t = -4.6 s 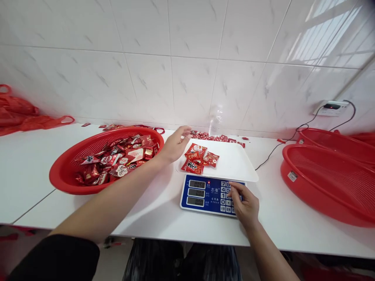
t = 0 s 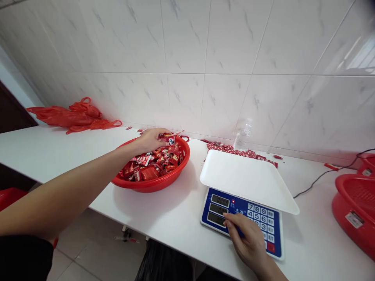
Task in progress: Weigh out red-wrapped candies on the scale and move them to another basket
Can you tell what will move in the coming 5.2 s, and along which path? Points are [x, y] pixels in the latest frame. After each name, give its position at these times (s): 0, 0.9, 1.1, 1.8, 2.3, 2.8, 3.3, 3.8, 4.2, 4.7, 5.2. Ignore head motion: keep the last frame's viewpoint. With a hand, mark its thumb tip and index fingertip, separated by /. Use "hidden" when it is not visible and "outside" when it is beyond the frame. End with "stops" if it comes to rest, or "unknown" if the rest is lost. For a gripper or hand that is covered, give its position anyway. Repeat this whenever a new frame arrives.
handful of red, black and white candies: [169, 140] [236, 177] [235, 176] [225, 175] stops
flat pink packet with red border: [174, 134] [237, 164] stops
dark red packet with gold label: hidden hidden hidden hidden hidden hidden [161, 152] [209, 148] [231, 156] [229, 146] [224, 160]
left hand: [170, 145]/[173, 140] [235, 175]/[235, 163] [235, 169]/[234, 159] [205, 149]/[205, 144] [173, 169]/[171, 158] unknown
right hand: [230, 223]/[224, 217] [231, 216]/[225, 211] [231, 215]/[224, 209] [230, 219]/[223, 213] [228, 221]/[222, 214] [229, 220]/[223, 213] [228, 220]/[223, 212] [230, 215]/[223, 209] [232, 216]/[226, 212] [230, 223]/[224, 219] [231, 222]/[224, 218]

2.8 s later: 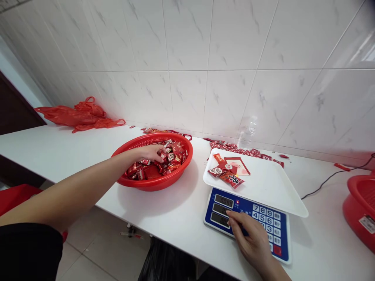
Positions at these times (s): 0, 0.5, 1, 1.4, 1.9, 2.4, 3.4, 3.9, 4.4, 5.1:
dark red packet with gold label: hidden [163, 151] [210, 147] [232, 155] [230, 144] [225, 159] stops
right hand: [233, 221]/[227, 214] [232, 221]/[226, 213] [233, 216]/[227, 210] [236, 218]/[229, 213] [234, 225]/[228, 220] [235, 224]/[227, 219] [233, 232]/[226, 226] [232, 233]/[225, 228] [231, 230]/[225, 226] [231, 228]/[225, 224]

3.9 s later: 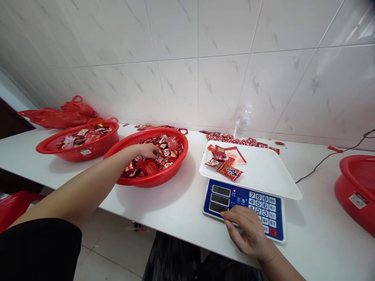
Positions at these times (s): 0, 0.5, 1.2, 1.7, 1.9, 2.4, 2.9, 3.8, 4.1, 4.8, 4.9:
long orange-red candy bar: hidden hidden hidden hidden hidden [225, 158] [225, 158] [225, 158] [222, 159] [204, 172] [201, 167]
right hand: [228, 222]/[221, 218] [228, 219]/[221, 216] [227, 217]/[221, 213] [226, 213]/[221, 211] [226, 212]/[220, 209] [229, 216]/[223, 213] [231, 216]/[225, 212] [232, 199]/[226, 196] [228, 162]/[226, 157] [209, 172]/[207, 171] [216, 162]/[214, 162]

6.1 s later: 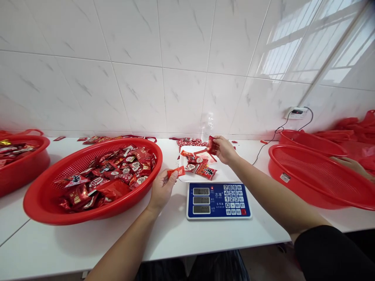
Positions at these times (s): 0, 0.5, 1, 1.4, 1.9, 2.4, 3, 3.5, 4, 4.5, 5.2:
handful of red, black and white candies: [201, 169] [201, 169] [201, 169] [201, 169] [201, 169] [201, 169] [201, 169] [201, 169] [201, 169] [201, 169] [197, 160]
dark red packet with gold label: [212, 145] hidden hidden hidden [208, 155] [191, 160] [205, 159] [218, 159] [256, 188] [185, 189] [173, 174]
long orange-red candy bar: [176, 172] [177, 172] [184, 179] [184, 177] [174, 174] [177, 176] [177, 169] [198, 165] [198, 165] [198, 165] hidden
left hand: [177, 172]/[179, 176] [178, 172]/[179, 176] [187, 182]/[189, 180] [185, 180]/[184, 181] [176, 174]/[175, 176] [175, 176]/[170, 170] [172, 173]/[169, 170] [173, 170]/[174, 168] [178, 171]/[178, 168] [198, 197]/[195, 197] [180, 176]/[181, 178]
right hand: [212, 141]/[212, 140] [189, 176]/[192, 168] [192, 177]/[191, 179] [200, 161]/[201, 166] [204, 148]/[202, 147] [186, 151]/[184, 149] [176, 164]/[180, 168] [204, 156]/[205, 158] [247, 175]/[243, 172] [183, 183]/[177, 174] [191, 164]/[191, 160]

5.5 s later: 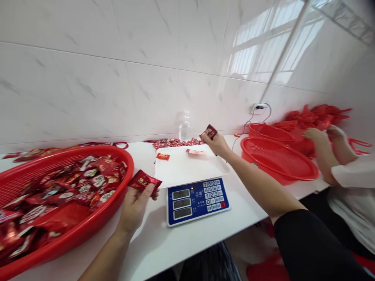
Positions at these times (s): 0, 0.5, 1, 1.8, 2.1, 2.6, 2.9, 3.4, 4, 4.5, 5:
handful of red, black and white candies: [210, 133] [247, 151] [286, 169] stops
flat pink packet with red border: [196, 152] [196, 152] [182, 154] [190, 148] hidden hidden hidden hidden hidden hidden hidden
small orange-red candy packet: [163, 156] [163, 156] [163, 156] [185, 149] [246, 136] [265, 161] stops
dark red packet with gold label: [145, 183] [148, 181] [145, 185] [142, 186] [147, 188] [175, 171] [193, 164] stops
large red packet with small candies: hidden hidden hidden hidden hidden hidden hidden [68, 222] [76, 183] [174, 166] [181, 166]
left hand: [152, 186]/[154, 186] [155, 185]/[157, 184] [154, 185]/[157, 187] [155, 186]/[158, 188] [156, 188]/[160, 190] [180, 176]/[173, 182] [157, 174]/[152, 171] [102, 207]/[99, 188] [93, 162]/[91, 155] [177, 146]/[177, 141] [180, 146]/[183, 143]

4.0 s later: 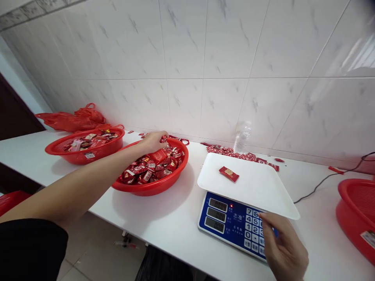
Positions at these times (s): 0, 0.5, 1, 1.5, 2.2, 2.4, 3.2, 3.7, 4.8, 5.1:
large red packet with small candies: [159, 153] [219, 167] [226, 171] stops
left hand: [169, 144]/[168, 139] [228, 150]/[229, 145] [231, 151]/[236, 148] [230, 158]/[228, 151] [230, 159]/[227, 153] [201, 147]/[200, 144] [164, 170]/[169, 158] [168, 172]/[170, 167] unknown
right hand: [264, 223]/[261, 218] [264, 217]/[260, 211] [263, 216]/[258, 210] [263, 215]/[258, 210] [265, 215]/[260, 210] [266, 218]/[262, 213] [267, 219]/[262, 213] [263, 224]/[261, 219] [259, 214]/[252, 210] [253, 205]/[245, 200]

